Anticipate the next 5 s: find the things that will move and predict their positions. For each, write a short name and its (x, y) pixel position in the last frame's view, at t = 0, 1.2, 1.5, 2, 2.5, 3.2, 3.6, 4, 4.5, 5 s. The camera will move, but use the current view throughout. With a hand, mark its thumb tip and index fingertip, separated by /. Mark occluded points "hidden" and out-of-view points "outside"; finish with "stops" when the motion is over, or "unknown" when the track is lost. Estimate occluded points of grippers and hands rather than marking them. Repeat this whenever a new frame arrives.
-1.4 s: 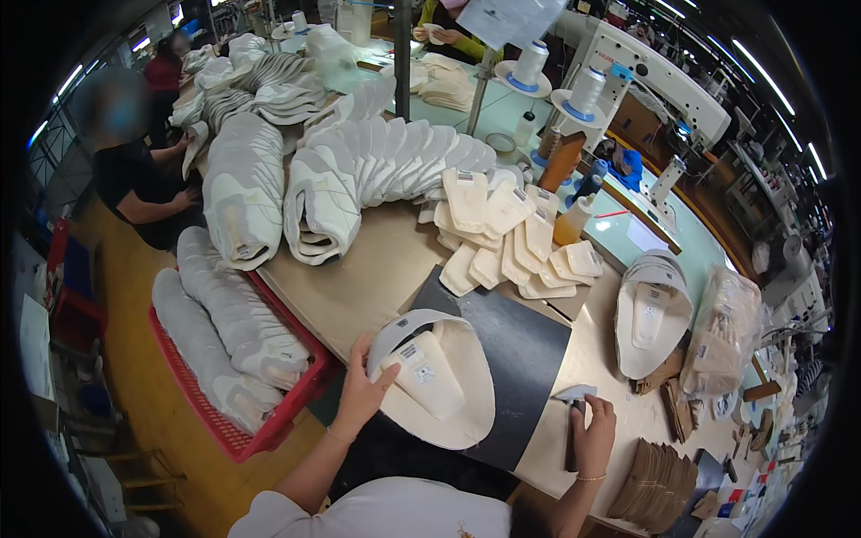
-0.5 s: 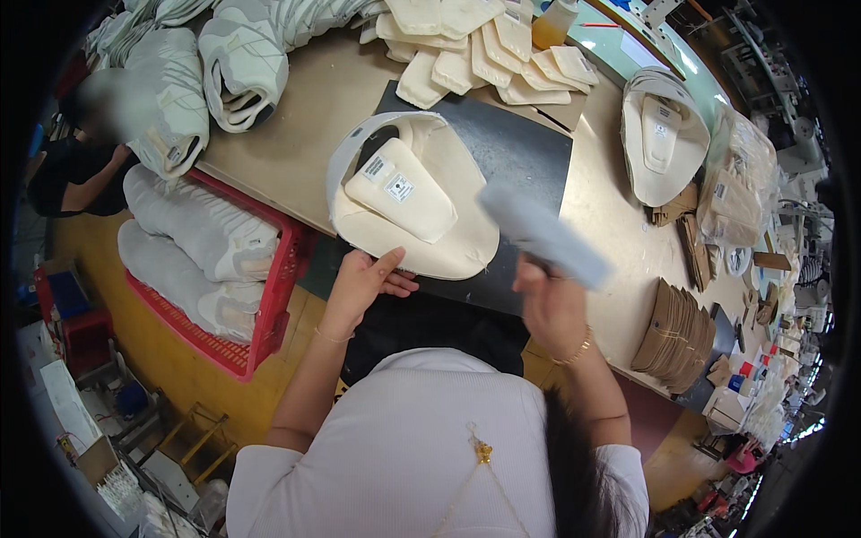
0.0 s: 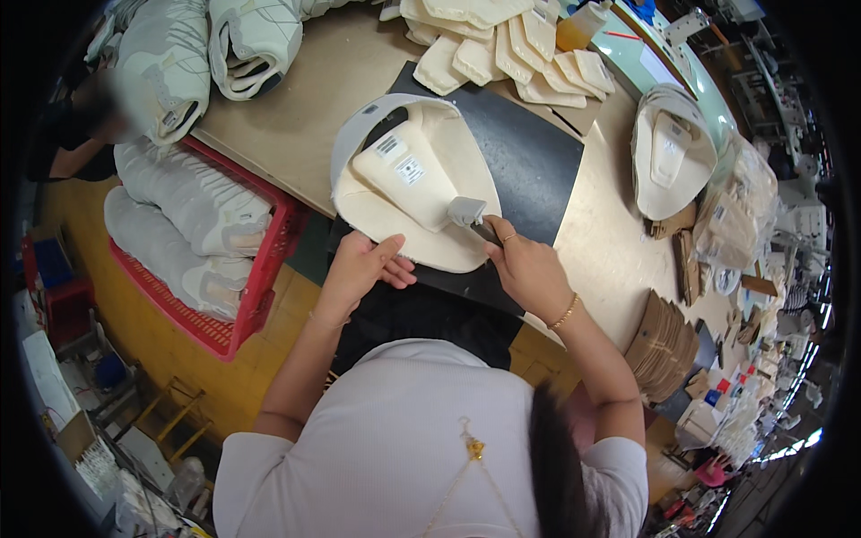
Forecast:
white sneaker upper: (416, 182) (436, 195) (554, 239) (655, 174) (641, 170) (651, 163) (660, 159) stops
hammer with wrapped head: (484, 227) (537, 192) stops
white sneaker upper: (254, 47) (254, 47) (254, 47) (254, 47) (254, 47) (254, 47) (257, 39) (260, 40) (182, 94) (283, 120)
cream shoe tongue: outside outside outside outside outside outside outside outside outside (453, 185)
left hand: (400, 234)/(404, 244) (400, 238)/(399, 215) (518, 269)/(512, 249) (461, 257)/(465, 207) (460, 245)/(460, 198) (402, 181)/(398, 152) (251, 42)/(233, 53) (263, 37)/(239, 53) (184, 83)/(189, 81) (244, 206)/(252, 187)
right hand: (490, 247)/(496, 228) (513, 235)/(524, 194) (614, 246)/(618, 227) (697, 186)/(696, 183) (689, 188)/(695, 189) (696, 189)/(713, 190) (512, 28)/(514, 14) (443, 4)/outside outside (461, 186)/(493, 136)

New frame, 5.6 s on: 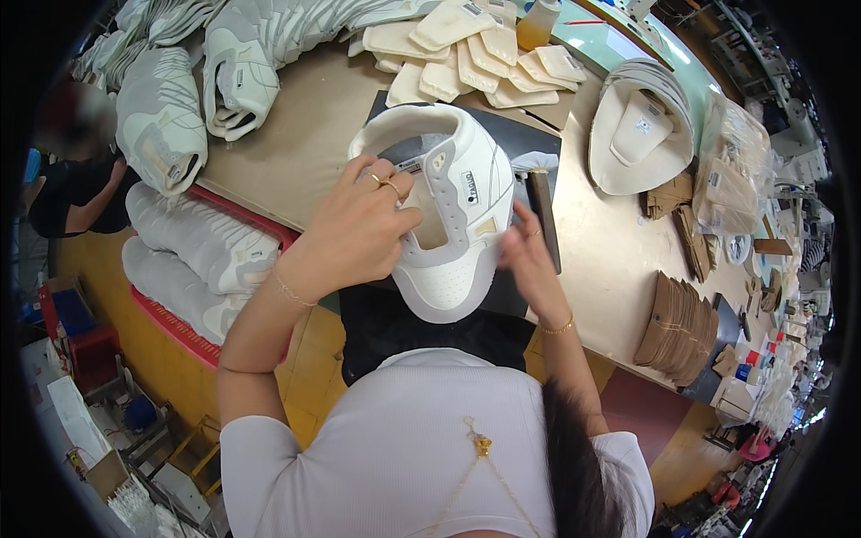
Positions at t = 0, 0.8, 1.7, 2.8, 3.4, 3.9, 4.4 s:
white sneaker upper: (437, 208) (416, 201) (428, 213) stops
left hand: (392, 231)/(398, 227) (333, 204)/(364, 184) (407, 250)/(375, 208) (412, 260)/(378, 209) unknown
right hand: (500, 233)/(508, 200) (469, 250)/(476, 213) (468, 261)/(492, 249) (461, 261)/(489, 254) (461, 258)/(488, 251) (460, 256)/(486, 251) (459, 254)/(473, 243)

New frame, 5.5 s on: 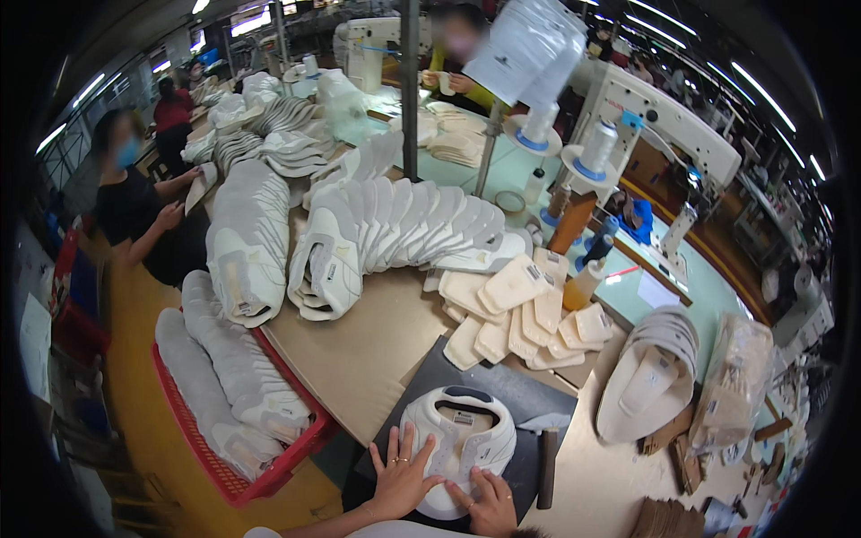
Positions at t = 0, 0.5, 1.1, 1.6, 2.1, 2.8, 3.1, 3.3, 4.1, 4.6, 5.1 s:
hammer with wrapped head: (548, 455) (548, 455) (544, 441) (557, 446) (555, 437) (557, 445) (557, 445) (557, 445) (557, 445) (557, 445) (559, 434)
white sneaker upper: (457, 447) (457, 437) (460, 450) (511, 469) (448, 439) (497, 443) (466, 459) (461, 458) (457, 453) (489, 440) (440, 445)
cream shoe tongue: (461, 430) (461, 430) hidden hidden (443, 425) (464, 442) (473, 449) (463, 448) (465, 444) (452, 440) (438, 436)
left hand: (444, 480)/(432, 439) (445, 477)/(436, 438) (469, 452)/(456, 412) (503, 434)/(498, 428) (404, 399)/(389, 375) (417, 441)/(437, 443) (431, 471)/(442, 459) (434, 478)/(442, 463) (432, 467)/(439, 457) (413, 418)/(416, 407) (408, 460)/(405, 442)
right hand: (464, 503)/(451, 482) (470, 493)/(458, 477) (521, 477)/(526, 455) (543, 474)/(558, 453) (545, 448)/(560, 428) (499, 478)/(495, 465) (490, 489)/(482, 477) (480, 490)/(470, 479) (476, 484)/(471, 468) (468, 485)/(486, 470) (555, 445)/(573, 422)

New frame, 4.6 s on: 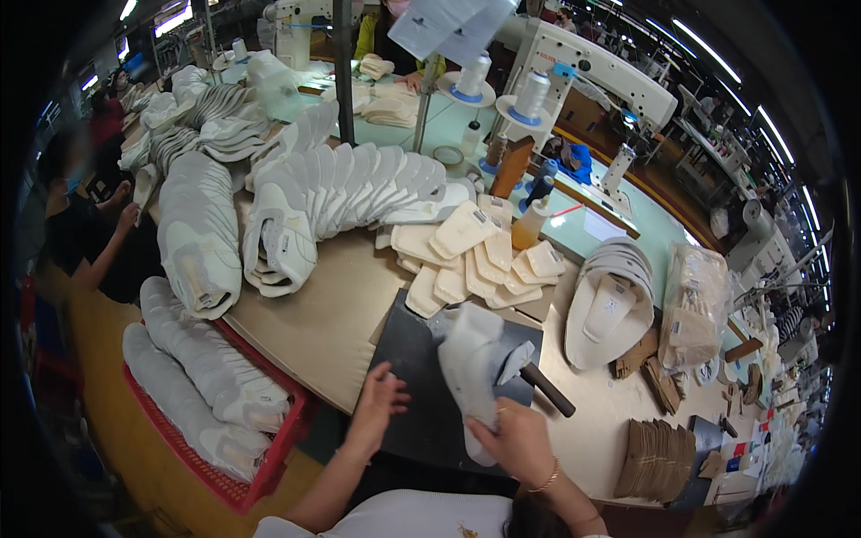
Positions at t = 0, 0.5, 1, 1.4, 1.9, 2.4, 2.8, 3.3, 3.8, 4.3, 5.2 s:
hammer with wrapped head: (537, 379) (536, 372) (473, 427) (475, 434) (503, 386) (517, 396) stops
white sneaker upper: (472, 379) (421, 396) (426, 386) (409, 385) (400, 384) (436, 384) (489, 374) (586, 340) (588, 325) (611, 327) (611, 327)
cream shoe tongue: (434, 391) (419, 388) (421, 379) (399, 376) (391, 377) (424, 380) (488, 368) (594, 329) (599, 315) (610, 320) (610, 320)
left hand: (393, 377)/(393, 368) (397, 421)/(390, 405) (397, 415)/(392, 402) (380, 411)/(374, 394) (363, 406)/(353, 386) (377, 400)/(371, 375) (407, 403)/(391, 369) (401, 411)/(398, 391) (400, 409)/(396, 389) (327, 306)/(315, 286) (292, 250)/(260, 249)
right hand: (462, 431)/(475, 414) (535, 383)/(547, 358) (480, 443)/(477, 425) (459, 445)/(457, 423) (483, 412)/(488, 386) (467, 430)/(454, 410) (510, 420)/(500, 411) (584, 375)/(580, 368) (599, 357)/(610, 366) (548, 374)/(555, 356) (551, 303)/(550, 286)

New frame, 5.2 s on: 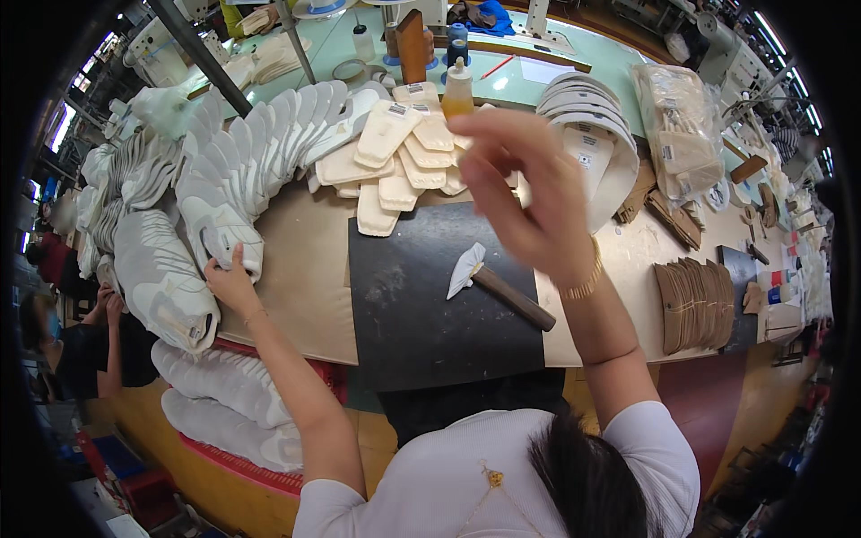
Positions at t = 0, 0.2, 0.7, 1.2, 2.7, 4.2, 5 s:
white sneaker upper: (222, 235) (220, 241) hidden hidden (479, 323) (569, 290) (431, 294)
cream shoe tongue: (385, 133) (385, 133) (384, 117) (372, 191) hidden hidden (422, 300)
left hand: (240, 242)/(215, 259) (239, 246)/(222, 264) (245, 223)/(237, 221) (262, 223)/(256, 211) (353, 352)/(376, 339) (395, 311)/(395, 281) (385, 331)/(360, 312)
right hand: (466, 167)/(453, 146) (438, 149)/(433, 143) (363, 143)/(381, 97) (389, 163)/(389, 146) (494, 344)/(460, 288) (539, 323)/(523, 239) (460, 321)/(479, 274)

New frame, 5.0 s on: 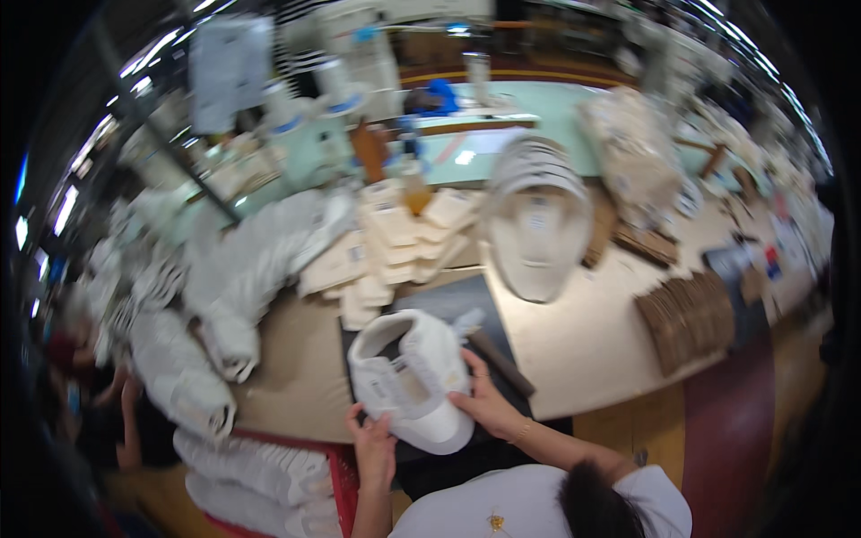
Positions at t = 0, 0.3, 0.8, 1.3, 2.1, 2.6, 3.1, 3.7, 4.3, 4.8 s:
white sneaker upper: (410, 379) (405, 393) (413, 394) (413, 396) (418, 400) stops
left hand: (381, 416)/(358, 403) (385, 428)/(362, 416) (397, 428)/(369, 417) (392, 431)/(368, 418) (415, 434)/(372, 421) (418, 434)/(373, 420) (418, 433)/(374, 421) (420, 431)/(377, 421) (423, 439)/(417, 423) (442, 449)/(433, 431)
right hand: (446, 398)/(459, 352) (445, 402)/(450, 357) (459, 399)/(460, 357) (460, 402)/(464, 362) (462, 417)/(477, 376) (464, 416)/(481, 376) (463, 414)/(478, 376) (463, 413)/(477, 370) (467, 416)/(448, 404) (477, 439)/(451, 420)

